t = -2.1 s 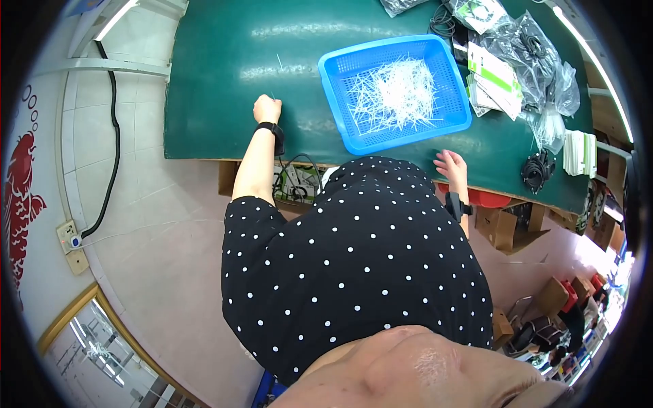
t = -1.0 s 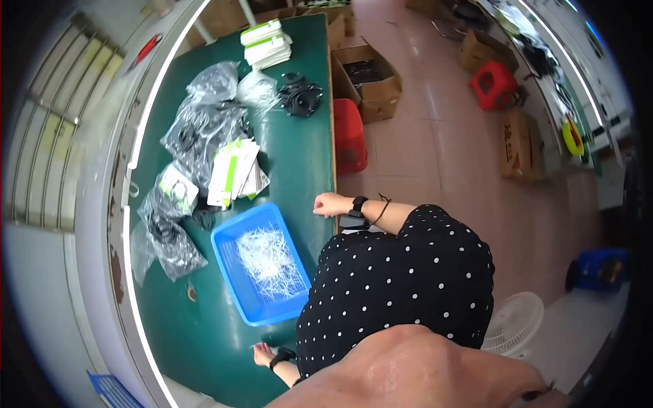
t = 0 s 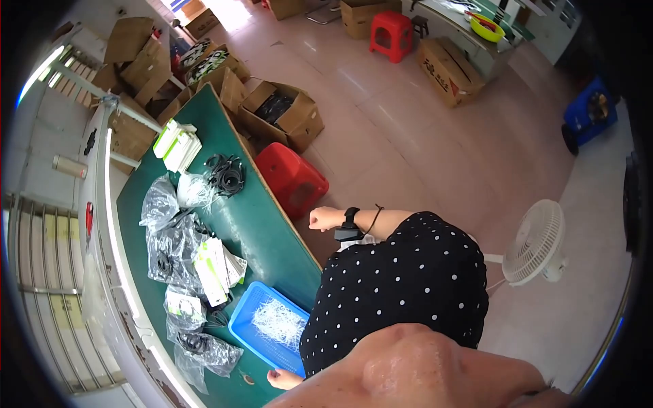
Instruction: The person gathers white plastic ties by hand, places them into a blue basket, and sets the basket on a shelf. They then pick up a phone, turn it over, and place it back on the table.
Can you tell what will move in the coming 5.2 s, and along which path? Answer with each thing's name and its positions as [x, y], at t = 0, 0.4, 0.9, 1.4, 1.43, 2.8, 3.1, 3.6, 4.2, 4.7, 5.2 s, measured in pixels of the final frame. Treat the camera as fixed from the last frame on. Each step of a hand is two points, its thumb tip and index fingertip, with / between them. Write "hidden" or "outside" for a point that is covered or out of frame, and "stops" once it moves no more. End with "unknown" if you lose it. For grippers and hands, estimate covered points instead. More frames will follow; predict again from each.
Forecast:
blue plastic basket: [271, 326] [271, 326] [271, 326] [281, 325] [282, 324] [300, 345] [299, 350] [310, 359] [308, 355] [311, 353] [316, 352]
small bunch of white plastic ties: hidden hidden hidden hidden hidden hidden [259, 285] [281, 302] [280, 300] [275, 300] [282, 297]
left hand: [277, 357]/[274, 357] [267, 350]/[263, 348] [249, 334]/[248, 328] [303, 384]/[307, 375] [306, 384]/[310, 374] [333, 360]/[325, 361] [332, 359]/[329, 362] [341, 361]/[339, 362] [337, 360]/[335, 360] [341, 358]/[341, 360] [347, 356]/[347, 358]
right hand: [312, 227]/[315, 226] [299, 238]/[303, 237] [281, 292]/[288, 287] [277, 310]/[283, 305] [278, 309]/[284, 305] [271, 312]/[276, 312] [262, 284]/[255, 283] [277, 299]/[278, 299] [282, 289]/[284, 290] [276, 296]/[277, 296] [278, 293]/[279, 294]

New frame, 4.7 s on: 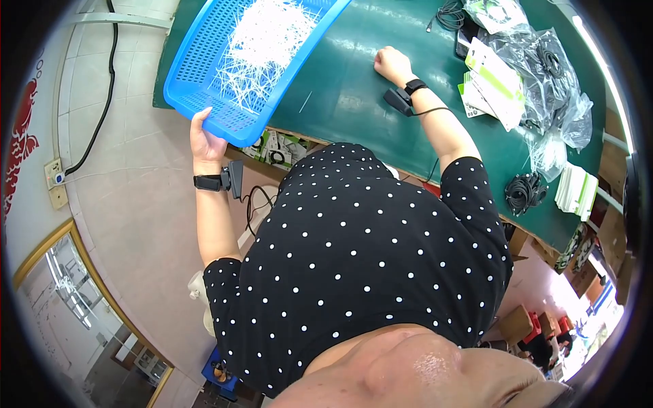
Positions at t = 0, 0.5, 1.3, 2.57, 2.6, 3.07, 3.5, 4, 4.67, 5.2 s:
blue plastic basket: [253, 56] [252, 60] [258, 59] [284, 61] [285, 60] [300, 81] [303, 59] outside outside hidden
small bunch of white plastic ties: [374, 57] [370, 66] [314, 100] hidden hidden hidden hidden hidden hidden hidden
left hand: [207, 110]/[213, 95] [208, 112]/[213, 99] [215, 107]/[218, 95] [200, 108]/[211, 95] [198, 109]/[209, 95] [167, 114]/[195, 97] [139, 103]/[171, 75] [143, 76]/[202, 32] [222, 88]/[239, 79] [266, 89]/[276, 86]
right hand: [378, 63]/[377, 63] [380, 67]/[378, 66] [322, 98]/[322, 97] [388, 14]/[397, 2] [390, 17]/[400, 6] [438, 84]/[440, 69] [478, 71]/[475, 67] unknown

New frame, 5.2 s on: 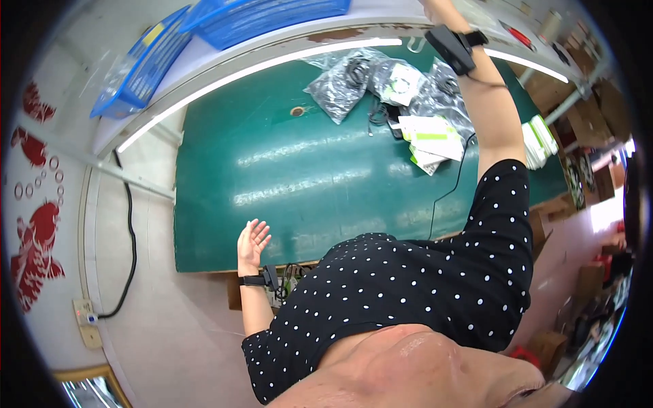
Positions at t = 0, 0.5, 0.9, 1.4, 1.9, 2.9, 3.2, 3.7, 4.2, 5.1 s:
left hand: [247, 224]/[257, 220] [315, 216]/[313, 212] [357, 226]/[354, 215] [397, 239]/[391, 216] [415, 230]/[409, 212] [420, 228]/[412, 213] [421, 229]/[413, 214] [415, 230]/[407, 214] unknown
right hand: outside [521, 227]/[520, 223] [452, 281]/[450, 282] [445, 280]/[443, 281] [467, 255]/[467, 257] [464, 228]/[470, 220] [459, 232]/[467, 227] [424, 277]/[429, 279] [402, 269]/[403, 271] [427, 255]/[427, 255]

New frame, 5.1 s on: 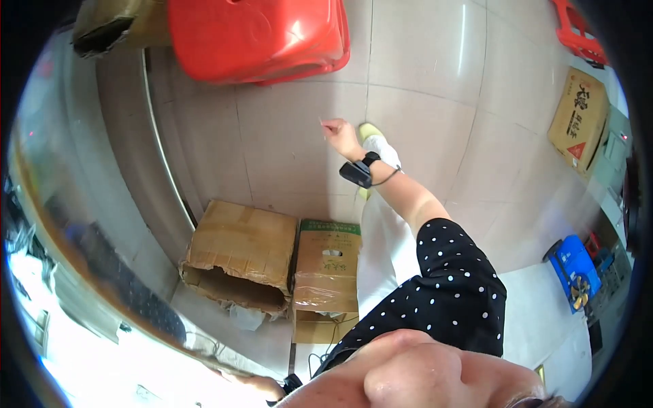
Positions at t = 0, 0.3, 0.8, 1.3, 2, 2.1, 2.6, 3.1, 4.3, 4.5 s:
red plastic stool: [257, 37] [257, 37] [258, 21] [290, 109] [268, 304] stops
white plastic tie: [322, 123] [258, 50] hidden hidden hidden hidden hidden hidden hidden hidden
right hand: [324, 130]/[326, 127] [262, 57]/[263, 50] [239, 35]/[243, 32] [274, 113]/[285, 108] unknown

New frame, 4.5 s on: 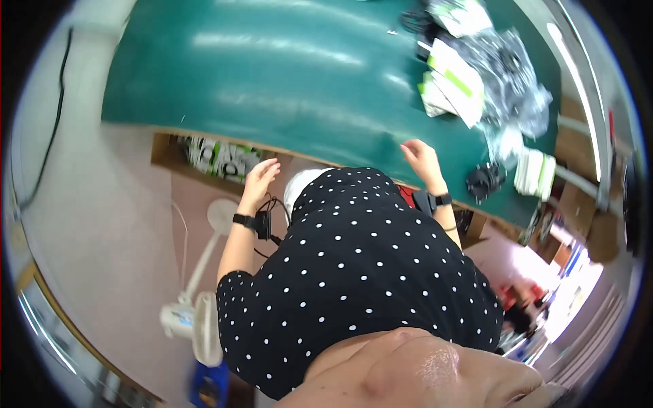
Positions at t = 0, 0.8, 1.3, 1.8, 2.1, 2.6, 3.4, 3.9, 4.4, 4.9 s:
black smartphone: [425, 48] [425, 48] [425, 48] [425, 48] [421, 47] [325, 67] [327, 67] [318, 63] [305, 55] [300, 49]
left hand: [278, 170]/[279, 163] [368, 67]/[364, 56] [357, 94]/[368, 70] [422, 77]/[433, 59] [406, 84]/[418, 64] [325, 80]/[321, 49] [331, 78]/[326, 48] [324, 74]/[315, 46] [312, 66]/[299, 39] [309, 59]/[296, 31]
right hand: [405, 148]/[408, 147] [393, 220]/[393, 221] [384, 212]/[383, 213] [380, 224]/[380, 226] [377, 224]/[376, 226] [386, 202]/[385, 203] [377, 206]/[376, 207] stops

